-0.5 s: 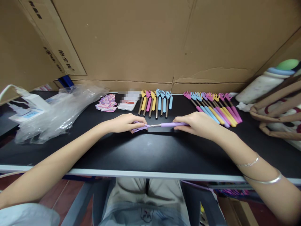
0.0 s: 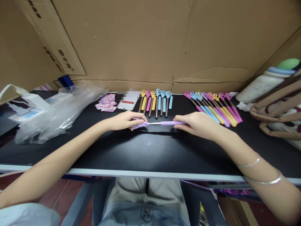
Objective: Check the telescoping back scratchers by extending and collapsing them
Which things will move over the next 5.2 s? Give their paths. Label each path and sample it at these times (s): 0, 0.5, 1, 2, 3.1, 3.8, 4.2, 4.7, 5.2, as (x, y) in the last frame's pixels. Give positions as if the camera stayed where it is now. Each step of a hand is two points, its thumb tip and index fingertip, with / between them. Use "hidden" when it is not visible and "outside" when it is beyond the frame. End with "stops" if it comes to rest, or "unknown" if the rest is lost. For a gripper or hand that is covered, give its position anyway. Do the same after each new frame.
left hand: (145, 122)/(145, 125) (143, 120)/(144, 121) (143, 123)/(143, 125) (143, 120)/(140, 124) (141, 115)/(143, 116) (141, 116)/(145, 118) (143, 116)/(146, 118) (144, 116)/(147, 120) (145, 119)/(147, 123)
right hand: (175, 126)/(177, 126) (175, 126)/(177, 127) (174, 127)/(177, 130) (173, 123)/(172, 123) (174, 122)/(171, 120) (173, 123)/(174, 126) (173, 123)/(173, 126) stops

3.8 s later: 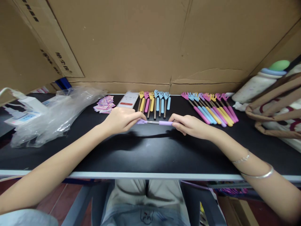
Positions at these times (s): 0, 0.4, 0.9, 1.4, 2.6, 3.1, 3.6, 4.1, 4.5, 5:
purple telescoping back scratcher: (161, 123) (161, 123) (161, 124) (161, 125) hidden (191, 95) (190, 102) (186, 106) stops
left hand: (139, 118)/(143, 120) (141, 118)/(144, 120) (142, 118)/(145, 121) (143, 120)/(145, 124) (145, 114)/(147, 106) (143, 121)/(148, 115) (144, 124)/(149, 124) stops
right hand: (171, 124)/(172, 127) (171, 124)/(172, 127) (170, 125)/(172, 128) (171, 127)/(171, 129) (179, 111)/(176, 110) (192, 98)/(193, 95) (192, 104)/(188, 104) (188, 108)/(186, 108) stops

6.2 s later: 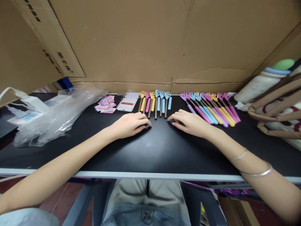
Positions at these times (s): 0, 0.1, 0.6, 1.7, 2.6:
right hand: (172, 123)/(168, 122) (172, 123)/(168, 122) (173, 124)/(168, 122) (174, 125)/(170, 122) (178, 114)/(174, 114)

